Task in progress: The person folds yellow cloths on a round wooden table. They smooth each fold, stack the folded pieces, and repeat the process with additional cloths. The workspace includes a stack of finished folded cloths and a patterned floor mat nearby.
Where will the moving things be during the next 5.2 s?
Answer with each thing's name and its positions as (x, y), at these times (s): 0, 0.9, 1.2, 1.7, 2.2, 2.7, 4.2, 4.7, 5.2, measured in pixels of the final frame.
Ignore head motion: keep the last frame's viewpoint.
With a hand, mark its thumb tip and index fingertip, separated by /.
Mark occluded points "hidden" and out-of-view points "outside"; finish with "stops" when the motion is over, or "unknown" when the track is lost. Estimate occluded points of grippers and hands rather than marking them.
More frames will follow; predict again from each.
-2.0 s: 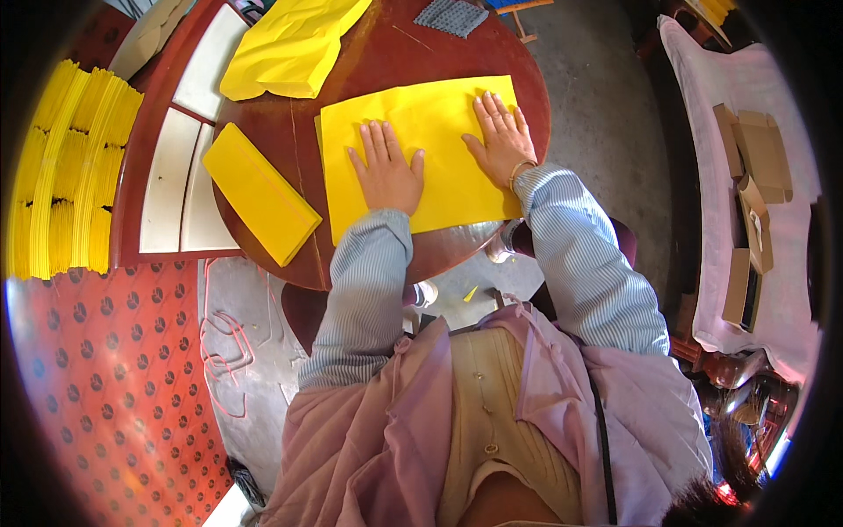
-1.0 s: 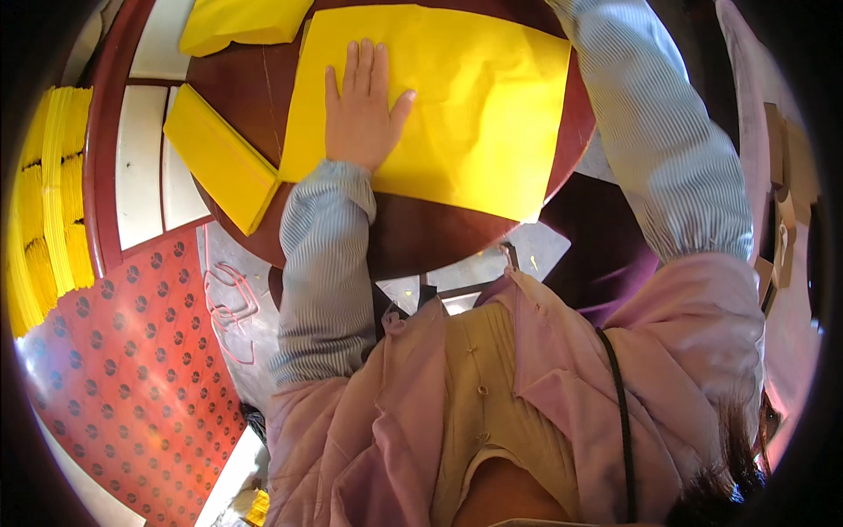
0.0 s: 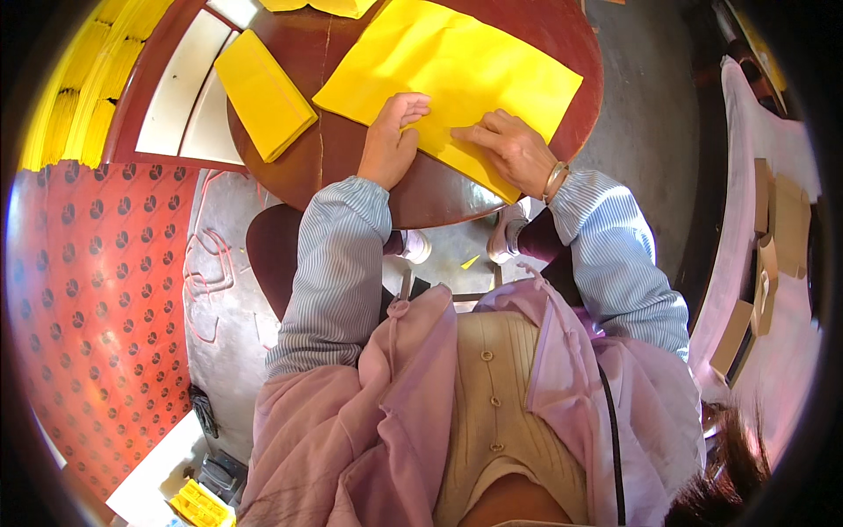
left hand: (409, 130)/(423, 102) (428, 150)/(448, 135) (440, 158)/(459, 143) (474, 162)/(469, 154) (474, 174)/(473, 158) (477, 160)/(467, 152) (480, 179)/(493, 163) (485, 165)/(485, 133) (486, 162)/(486, 138)
right hand: (481, 149)/(456, 135) (520, 197)/(514, 184) (520, 189)/(516, 178) (517, 181)/(528, 171) (515, 179)/(517, 171) (518, 183)/(517, 173) (569, 100)/(566, 90) (517, 195)/(513, 180) (520, 189)/(515, 175)

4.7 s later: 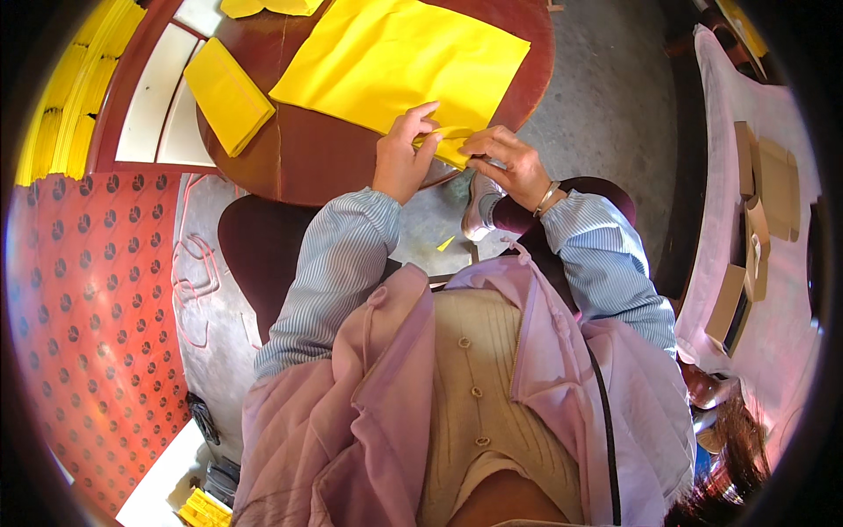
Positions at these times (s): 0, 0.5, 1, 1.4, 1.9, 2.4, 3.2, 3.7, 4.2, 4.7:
left hand: (437, 137)/(434, 106) (438, 134)/(436, 112) (435, 134)/(436, 113) (448, 147)/(439, 115) (442, 162)/(446, 134) (445, 154)/(441, 129) (438, 128)/(437, 108) (439, 132)/(438, 108) (440, 128)/(433, 109) (440, 136)/(439, 108)
right hand: (472, 164)/(466, 149) (476, 158)/(468, 144) (473, 146)/(472, 140) (474, 142)/(473, 140) outside outside (477, 153)/(471, 142) (476, 146)/(475, 137) stops

